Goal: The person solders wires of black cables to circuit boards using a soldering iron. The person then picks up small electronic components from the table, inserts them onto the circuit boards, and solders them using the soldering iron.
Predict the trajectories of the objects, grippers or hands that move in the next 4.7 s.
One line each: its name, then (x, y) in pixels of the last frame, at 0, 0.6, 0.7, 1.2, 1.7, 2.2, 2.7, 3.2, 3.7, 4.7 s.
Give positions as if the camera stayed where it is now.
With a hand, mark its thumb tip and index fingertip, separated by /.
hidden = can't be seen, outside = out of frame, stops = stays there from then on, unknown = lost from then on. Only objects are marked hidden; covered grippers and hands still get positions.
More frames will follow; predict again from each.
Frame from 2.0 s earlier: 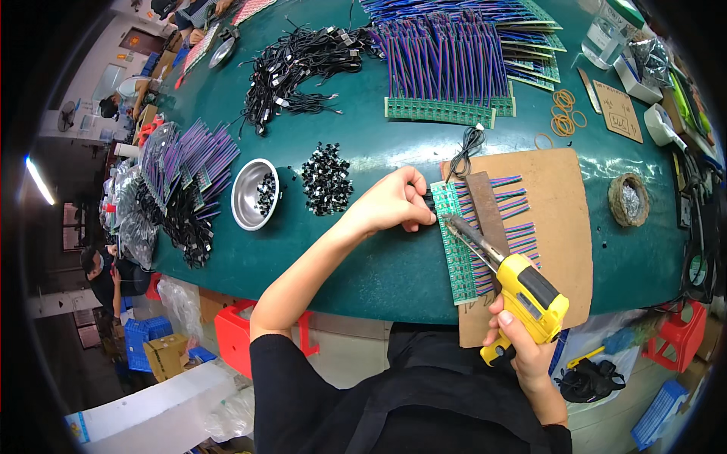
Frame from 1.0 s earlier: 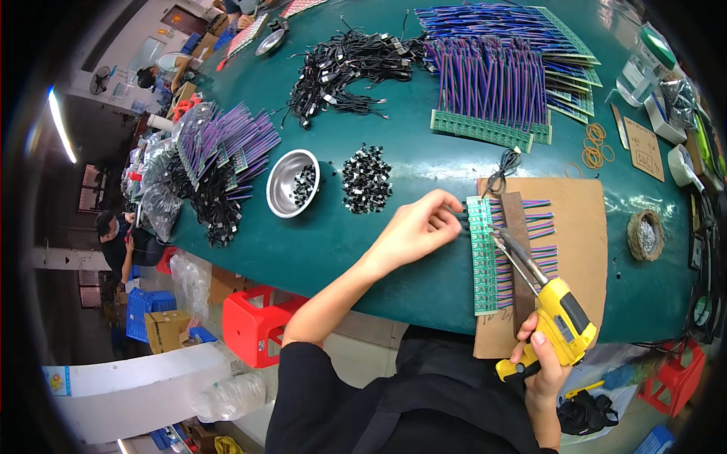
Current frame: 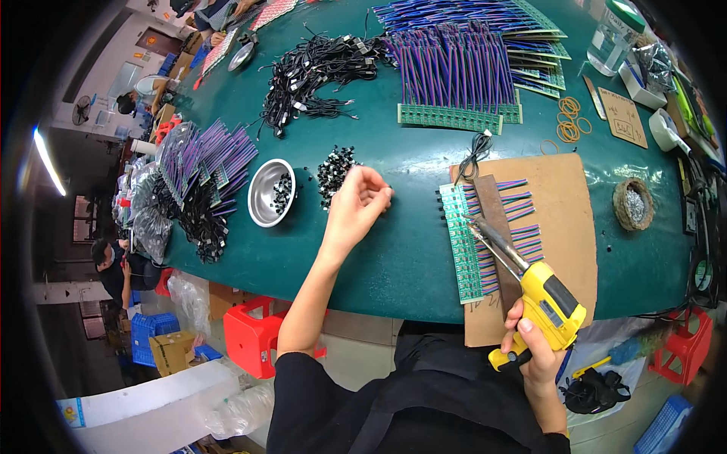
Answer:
yellow soldering gun: (542, 295) (536, 294) (536, 295) (528, 295) (527, 297) (528, 300) (534, 302) (541, 299) (541, 302) (532, 305)
small black electronic component: (390, 192) (437, 222) (440, 223) stops
small black electronic component: hidden hidden hidden hidden hidden hidden hidden (374, 195) (392, 195) (448, 233)
left hand: (386, 190)/(384, 188) (432, 219)/(432, 215) (436, 221)/(433, 215) (442, 226)/(436, 208) (442, 225)/(437, 208) (444, 225)/(437, 209) (407, 214)/(408, 206) (357, 199)/(362, 192) (392, 199)/(391, 196) (441, 233)/(440, 221)
right hand: (522, 322)/(530, 286) (516, 322)/(520, 287) (515, 321)/(520, 287) (510, 321)/(511, 295) (506, 324)/(513, 290) (506, 326)/(515, 292) (515, 326)/(519, 297) (517, 324)/(524, 292) (517, 329)/(531, 289) (510, 329)/(524, 289)

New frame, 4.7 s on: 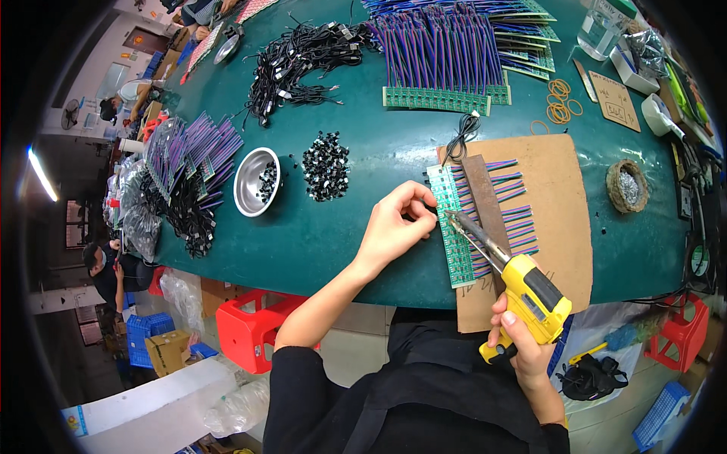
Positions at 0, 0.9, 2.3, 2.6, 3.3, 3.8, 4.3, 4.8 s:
yellow soldering gun: (527, 288) (521, 289) (629, 291) (591, 297) (536, 293) (529, 293) (526, 296) (527, 301)
small black electronic component: hidden hidden hidden (371, 153) (436, 222) stops
left hand: (431, 217)/(430, 204) (435, 216)/(432, 203) (351, 155)/(348, 151) (373, 159)/(369, 156) (433, 224)/(431, 215) (437, 223)/(428, 206) stops
right hand: (505, 313)/(518, 272) (502, 316)/(507, 282) (611, 303)/(638, 265) (575, 323)/(582, 277) (519, 316)/(524, 283) (514, 317)/(518, 287) (508, 321)/(516, 286) (506, 322)/(524, 278)

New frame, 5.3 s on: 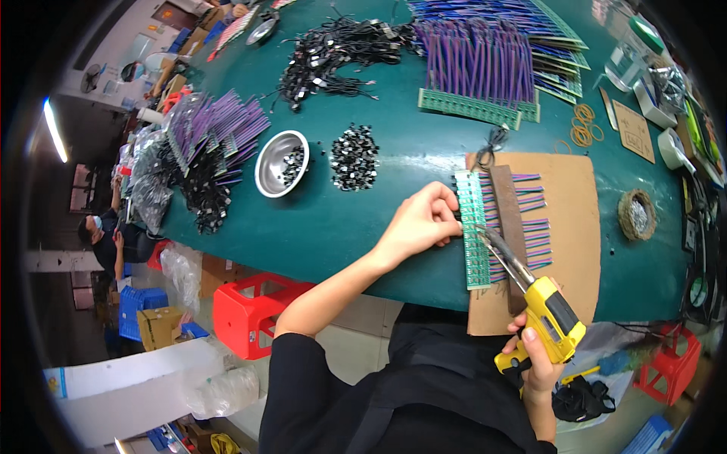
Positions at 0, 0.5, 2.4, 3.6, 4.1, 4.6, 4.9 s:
small black electronic component: hidden hidden hidden hidden (402, 166) (438, 217) (442, 225)
left hand: (460, 228)/(451, 210) (376, 167)/(374, 161) (459, 236)/(454, 221) (378, 174)/(378, 167) (398, 171)/(399, 165) (435, 219)/(437, 215) (438, 221)/(440, 217)

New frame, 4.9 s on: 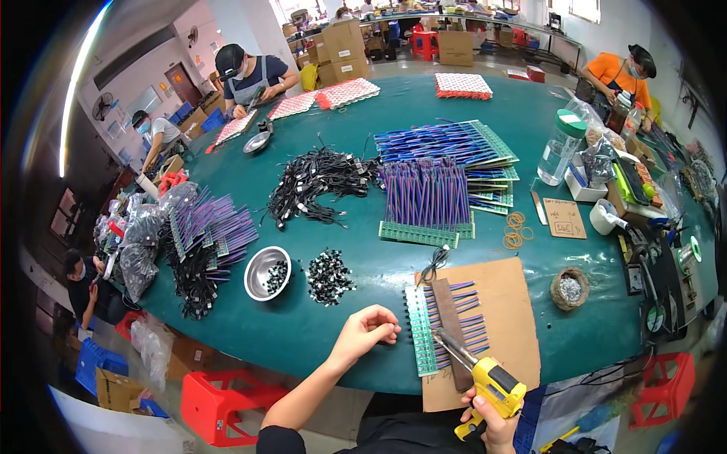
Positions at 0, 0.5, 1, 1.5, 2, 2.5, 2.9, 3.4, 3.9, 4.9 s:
yellow soldering gun: (493, 381) (492, 381) (498, 377) (501, 372) (501, 373) (499, 374) (506, 370) (508, 366) (507, 369) (501, 364)
left hand: (393, 325)/(394, 322) (395, 327)/(396, 326) (400, 327)/(402, 324) (405, 327)/(405, 324) (406, 330)/(406, 326) (403, 329)/(405, 325) (404, 333)/(405, 328) stops
right hand: (477, 398)/(485, 371) (475, 399)/(480, 376) (480, 396)/(483, 379) (487, 392)/(482, 382) (489, 391)/(484, 382) (487, 390)/(485, 376) (489, 390)/(489, 372) stops

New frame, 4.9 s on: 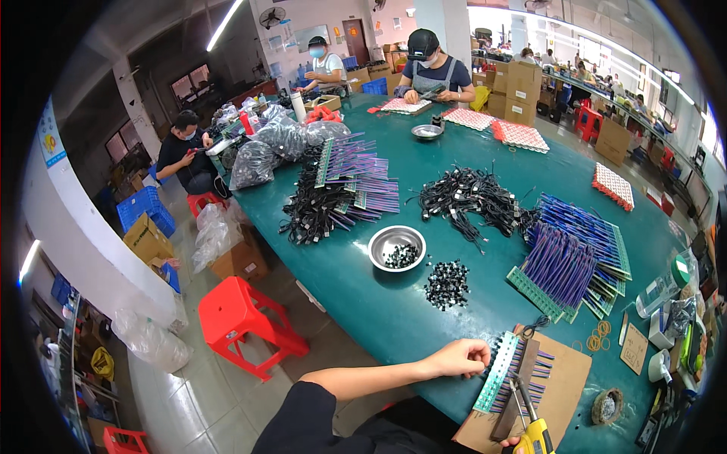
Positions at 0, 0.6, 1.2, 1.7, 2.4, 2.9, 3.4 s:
yellow soldering gun: (536, 434) (538, 437) (540, 436) (537, 432) (540, 443) (527, 450) (515, 450)
right hand: (519, 449)/(531, 431) (523, 451)/(533, 433) (525, 449)/(535, 431) (523, 448)/(531, 432) (525, 448)/(532, 432) outside/(520, 442) outside/(505, 444)

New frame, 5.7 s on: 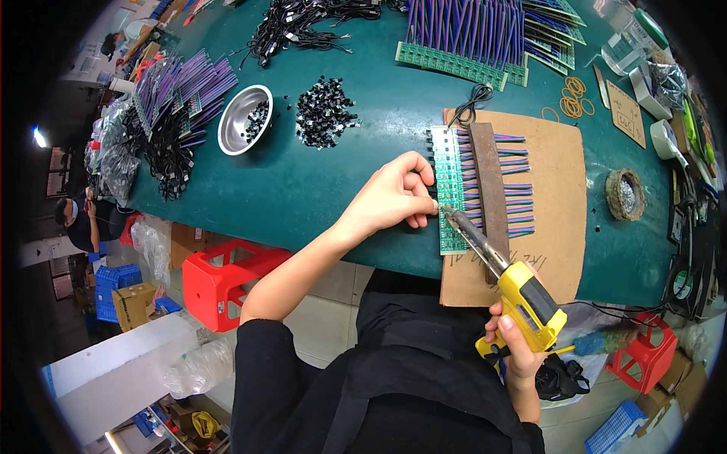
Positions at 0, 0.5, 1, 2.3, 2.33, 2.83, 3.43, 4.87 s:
yellow soldering gun: (524, 296) (532, 292) (599, 263) (557, 273) (560, 272) (557, 281) (552, 293) (532, 304)
small black electronic component: hidden hidden hidden hidden hidden (408, 181) (426, 202) (437, 214)
left hand: (436, 205)/(427, 184) (436, 201)/(427, 180) (434, 205)/(426, 183) (363, 127)/(354, 119) (364, 126)/(354, 119) (403, 181)/(406, 176) (422, 200)/(421, 191) (432, 212)/(426, 195)
right hand: (504, 318)/(515, 279) (510, 313)/(524, 273) (597, 288)/(627, 253) (541, 296)/(549, 256) (543, 296)/(551, 253) (537, 303)/(542, 259) (533, 317)/(539, 273) (509, 327)/(528, 276)

